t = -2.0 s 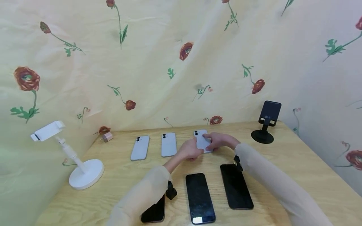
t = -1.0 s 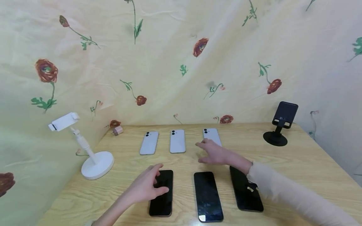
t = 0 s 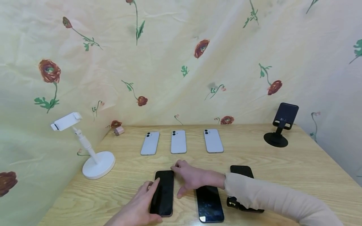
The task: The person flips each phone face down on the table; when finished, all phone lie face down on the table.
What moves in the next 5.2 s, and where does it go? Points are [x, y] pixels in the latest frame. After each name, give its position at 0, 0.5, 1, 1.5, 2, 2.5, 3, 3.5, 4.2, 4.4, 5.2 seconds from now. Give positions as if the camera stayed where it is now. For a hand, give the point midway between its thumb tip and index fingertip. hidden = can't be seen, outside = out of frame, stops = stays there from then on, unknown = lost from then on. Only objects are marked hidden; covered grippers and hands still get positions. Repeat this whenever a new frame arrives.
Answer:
left hand: [169, 197] [171, 200] [171, 200] [171, 200] [171, 200] [170, 200] [169, 200] [168, 199] [168, 195] [167, 194] [166, 190]
right hand: [179, 181] [176, 184] [175, 185] [175, 184] [175, 184] [174, 184] [174, 182] [173, 181] [170, 178] [169, 177] [166, 176]

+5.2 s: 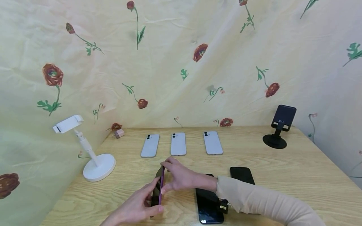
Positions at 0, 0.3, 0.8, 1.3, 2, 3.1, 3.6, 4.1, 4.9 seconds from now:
pink phone: [158, 190] [157, 189] [155, 189] [152, 189] [150, 191] [146, 191] [144, 191] stops
left hand: [167, 191] [165, 189] [163, 188] [158, 188] [155, 188] [149, 189] [145, 190] [144, 192] [144, 195]
right hand: [166, 177] [164, 177] [162, 177] [157, 182] [153, 186] [155, 187] [154, 190] [155, 191] [154, 193]

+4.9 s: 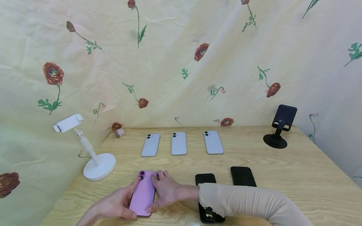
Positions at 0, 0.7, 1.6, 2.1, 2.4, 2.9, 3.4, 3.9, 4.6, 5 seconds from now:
blue phone: [209, 207] [209, 207] [209, 207] [209, 207] [210, 197] [211, 198] [212, 198] [211, 195] [210, 193] [207, 191]
left hand: [144, 195] [146, 197] [185, 191] [209, 203] [213, 202] [215, 206] [214, 206] [215, 203] [217, 200] [214, 193]
right hand: [155, 193] [155, 193] [208, 176] [221, 188] [220, 190] [220, 190] [219, 190] [219, 187] [215, 182] [212, 180]

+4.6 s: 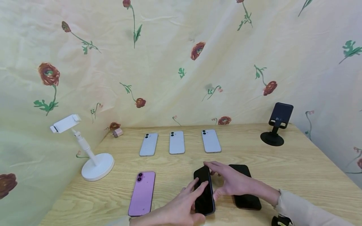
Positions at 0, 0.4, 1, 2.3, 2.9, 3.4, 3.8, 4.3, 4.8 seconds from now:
blue phone: [204, 190] [202, 188] [199, 188] [192, 189] [189, 190] [187, 191] [185, 192] stops
left hand: [214, 198] [211, 191] [208, 188] [197, 188] [190, 189] [186, 191] [184, 193] [183, 194] [182, 197]
right hand: [213, 180] [210, 178] [204, 177] [197, 185] [196, 189] [195, 190] stops

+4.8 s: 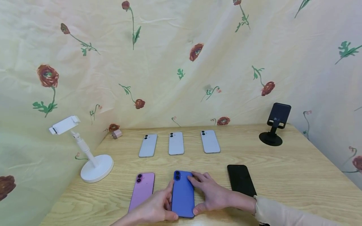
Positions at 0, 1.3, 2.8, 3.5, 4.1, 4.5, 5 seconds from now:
left hand: [182, 197] [184, 199] [246, 191] [250, 195] stops
right hand: [194, 193] [196, 192] [255, 179] stops

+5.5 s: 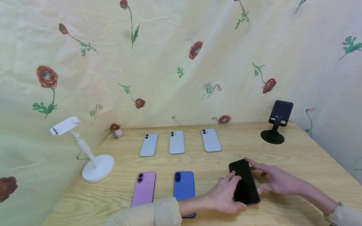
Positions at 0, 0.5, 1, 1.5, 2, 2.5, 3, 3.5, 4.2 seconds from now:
pink phone: [244, 181] [244, 180] [241, 180] [239, 180] [236, 180] [234, 180] [233, 180] [231, 181] [227, 183]
left hand: [250, 191] [250, 190] [250, 187] [250, 180] [247, 175] [243, 174] [239, 174] [236, 175] [227, 181]
right hand: [257, 174] [255, 173] [251, 171] [248, 170] [245, 170] [241, 172] [237, 175] [235, 177] [235, 181]

